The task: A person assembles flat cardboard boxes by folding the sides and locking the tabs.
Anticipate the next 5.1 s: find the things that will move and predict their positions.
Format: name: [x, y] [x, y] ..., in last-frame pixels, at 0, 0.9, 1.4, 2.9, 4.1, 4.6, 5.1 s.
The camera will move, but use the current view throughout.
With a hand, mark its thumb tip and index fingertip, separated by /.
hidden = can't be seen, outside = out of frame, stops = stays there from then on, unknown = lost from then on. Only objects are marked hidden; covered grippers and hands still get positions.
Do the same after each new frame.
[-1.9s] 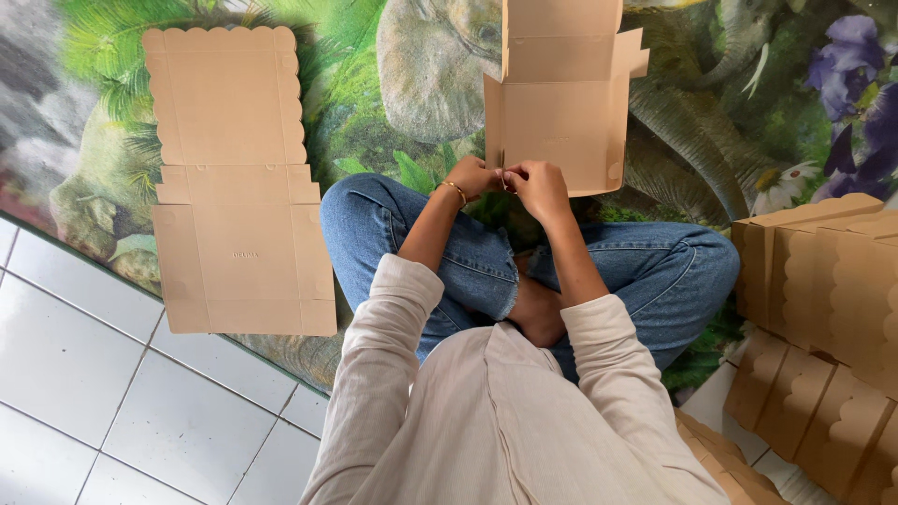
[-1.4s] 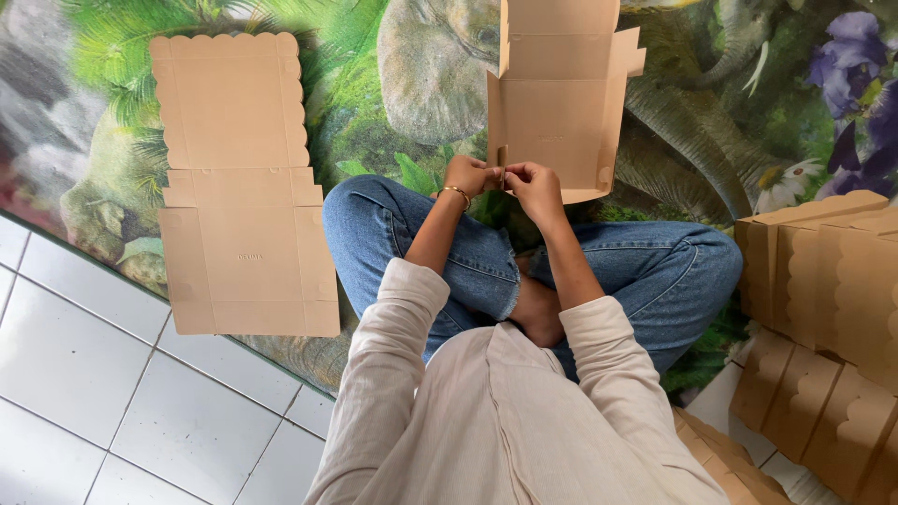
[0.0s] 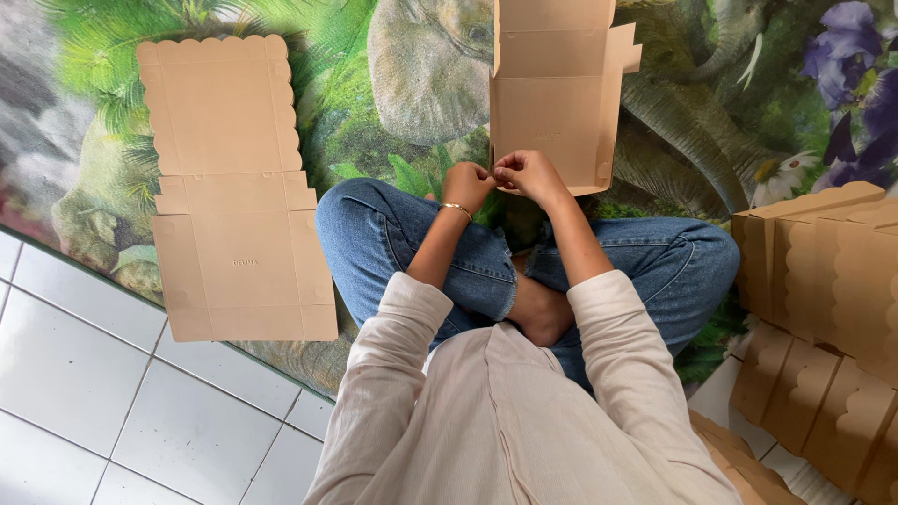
brown cardboard box with scalloped lid: [554, 93] [554, 93] [562, 98] [580, 83] [571, 103] stops
left hand: [491, 182]/[490, 181] [489, 174]/[489, 173] [500, 174]/[488, 175] [533, 63]/[519, 54] [518, 100]/[514, 106] stops
right hand: [496, 172]/[496, 167] [494, 179]/[496, 169] [494, 174]/[495, 166] [632, 64]/[647, 81] [627, 130]/[630, 105] [613, 133]/[623, 129] [618, 135]/[613, 123]

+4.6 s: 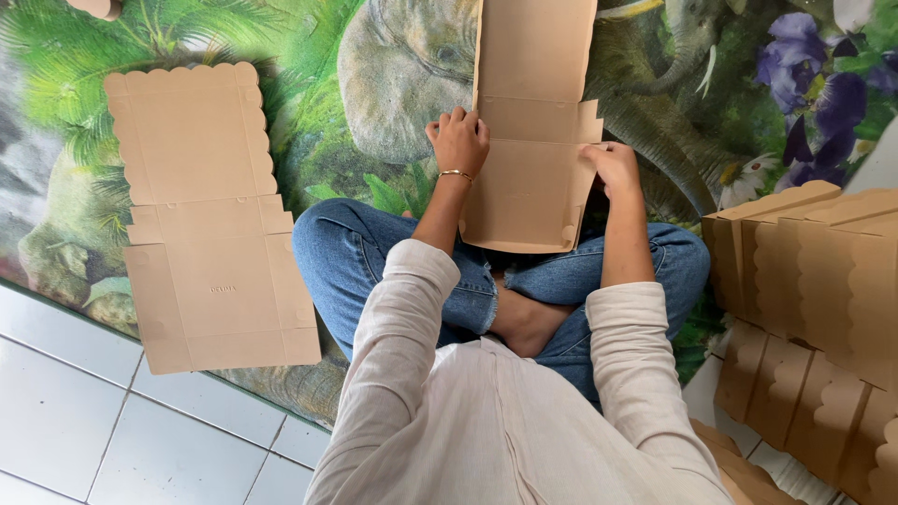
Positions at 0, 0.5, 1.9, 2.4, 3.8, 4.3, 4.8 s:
brown cardboard box with scalloped lid: [530, 126] [530, 127] [536, 123] [537, 124] [495, 112] [496, 121] [500, 123]
left hand: [479, 125]/[476, 129] [479, 124]/[476, 128] [494, 171]/[472, 162] [496, 123]/[485, 129] [546, 118]/[536, 126] [543, 162]/[535, 165] [541, 165]/[542, 149]
right hand: [572, 153]/[582, 149] [577, 155]/[572, 143] [596, 116]/[585, 119] [583, 124]/[576, 138] [548, 157]/[545, 158] [545, 158]/[544, 162] [552, 148]/[551, 153]

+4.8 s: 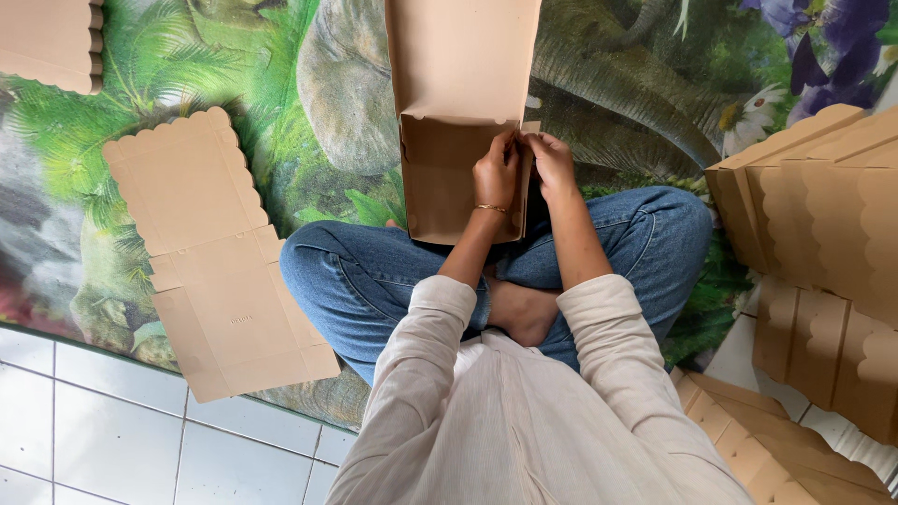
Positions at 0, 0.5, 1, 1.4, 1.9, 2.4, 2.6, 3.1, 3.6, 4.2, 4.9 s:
brown cardboard box with scalloped lid: [463, 118] [459, 120] [463, 121] [466, 122] [470, 122] [475, 123] [474, 124] [475, 125] [479, 126] [481, 123] [485, 100]
left hand: [515, 151]/[512, 135] [513, 154]/[514, 132] [517, 154]/[519, 142] [516, 136]/[512, 139] [520, 136]/[518, 136] [522, 136]/[518, 139] [519, 135]/[518, 142] [519, 139]/[519, 141] [523, 141]/[525, 144] [511, 165]/[500, 167] [423, 160]/[417, 144]
right hand: [519, 133]/[519, 138] [512, 135]/[515, 140] [516, 136]/[523, 142] [519, 136]/[523, 139] [529, 139]/[534, 143] [525, 144]/[530, 148] [522, 139]/[529, 145] [530, 145]/[532, 145] [530, 144]/[529, 146] [527, 144]/[536, 147] [453, 154]/[467, 158]

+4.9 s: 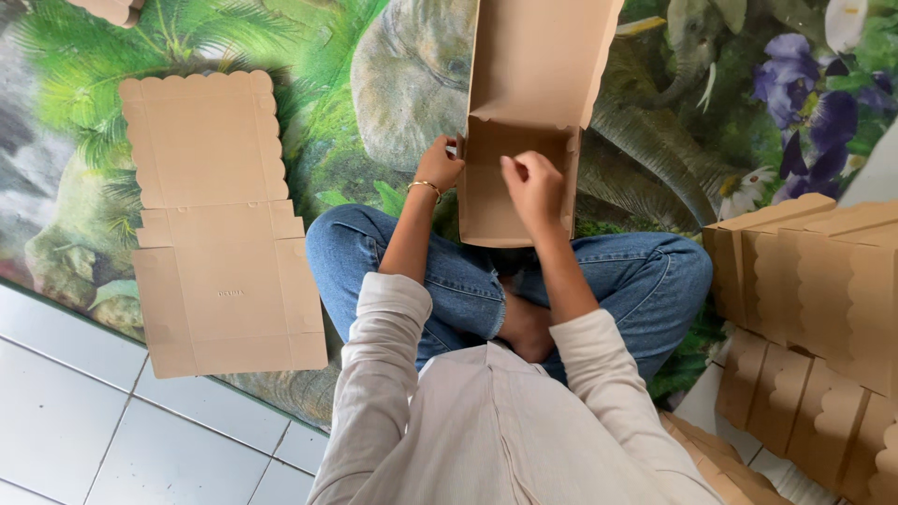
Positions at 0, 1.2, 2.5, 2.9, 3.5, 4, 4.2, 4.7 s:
brown cardboard box with scalloped lid: [530, 121] [535, 120] [536, 125] [537, 126] [530, 126] [532, 128] [533, 129] [517, 134]
left hand: [460, 164]/[456, 147] [470, 150]/[462, 154] [476, 160]/[469, 165] [476, 160]/[472, 163] [465, 168]/[461, 177] [470, 163]/[468, 163] [470, 162]/[470, 163] [465, 160]/[457, 167]
right hand: [504, 161]/[517, 167] [469, 151]/[464, 152] [467, 154]/[463, 160] [467, 155]/[464, 160] [468, 161]/[470, 161] [472, 160]/[474, 160] [475, 163]/[479, 161] [469, 168]/[468, 164]

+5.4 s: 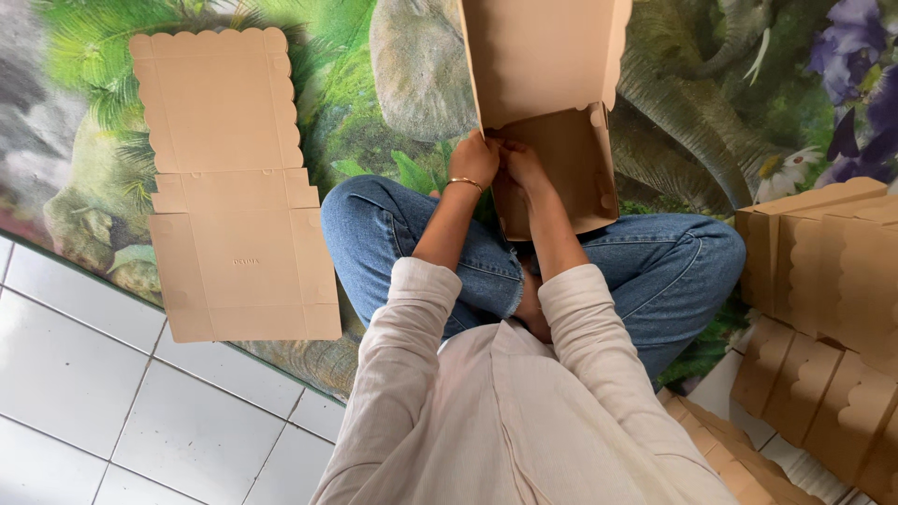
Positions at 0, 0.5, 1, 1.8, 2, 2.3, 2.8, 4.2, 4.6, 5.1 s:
brown cardboard box with scalloped lid: [546, 112] [550, 104] [558, 102] [581, 212] [586, 223] [583, 220] [581, 198] [549, 172] stops
left hand: [490, 139]/[481, 146] [485, 139]/[483, 148] [480, 129]/[477, 127] [503, 202]/[525, 198] [510, 195]/[535, 194] [549, 177]/[572, 170] [542, 131]/[565, 136] [570, 106]/[585, 92] [586, 123]/[571, 98] [591, 116]/[574, 95]
right hand: [486, 145]/[489, 145] [542, 128]/[540, 126] [640, 36]/outside [702, 226]/[705, 205] [731, 227]/[728, 211] [713, 197]/[730, 181] [693, 148]/[687, 158] [627, 123]/[605, 100] [622, 130]/[621, 86] [596, 119]/[645, 115]

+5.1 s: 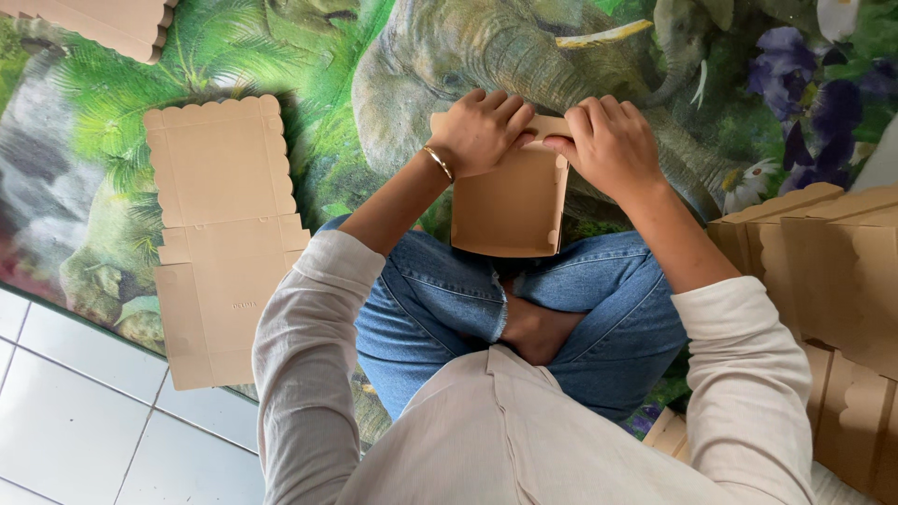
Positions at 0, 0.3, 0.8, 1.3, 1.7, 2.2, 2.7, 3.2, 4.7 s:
brown cardboard box with scalloped lid: [511, 182] [512, 185] [515, 187] [510, 194] [509, 191] [511, 194] [515, 195] [517, 198] [563, 208]
left hand: [536, 134]/[520, 117] [527, 130]/[496, 119] [493, 151]/[459, 117] [599, 217]/[574, 198] [583, 211]/[561, 209] [568, 208]/[563, 217] [558, 220]/[557, 223] [561, 236]/[557, 241] [634, 274]/[635, 270]
right hand: [542, 136]/[583, 129] [547, 133]/[592, 133] [602, 160]/[613, 120] [591, 186]/[594, 186] [596, 188]/[593, 187] [588, 200]/[587, 200] [576, 208]/[577, 207] [577, 223]/[578, 223] [650, 263]/[653, 265]

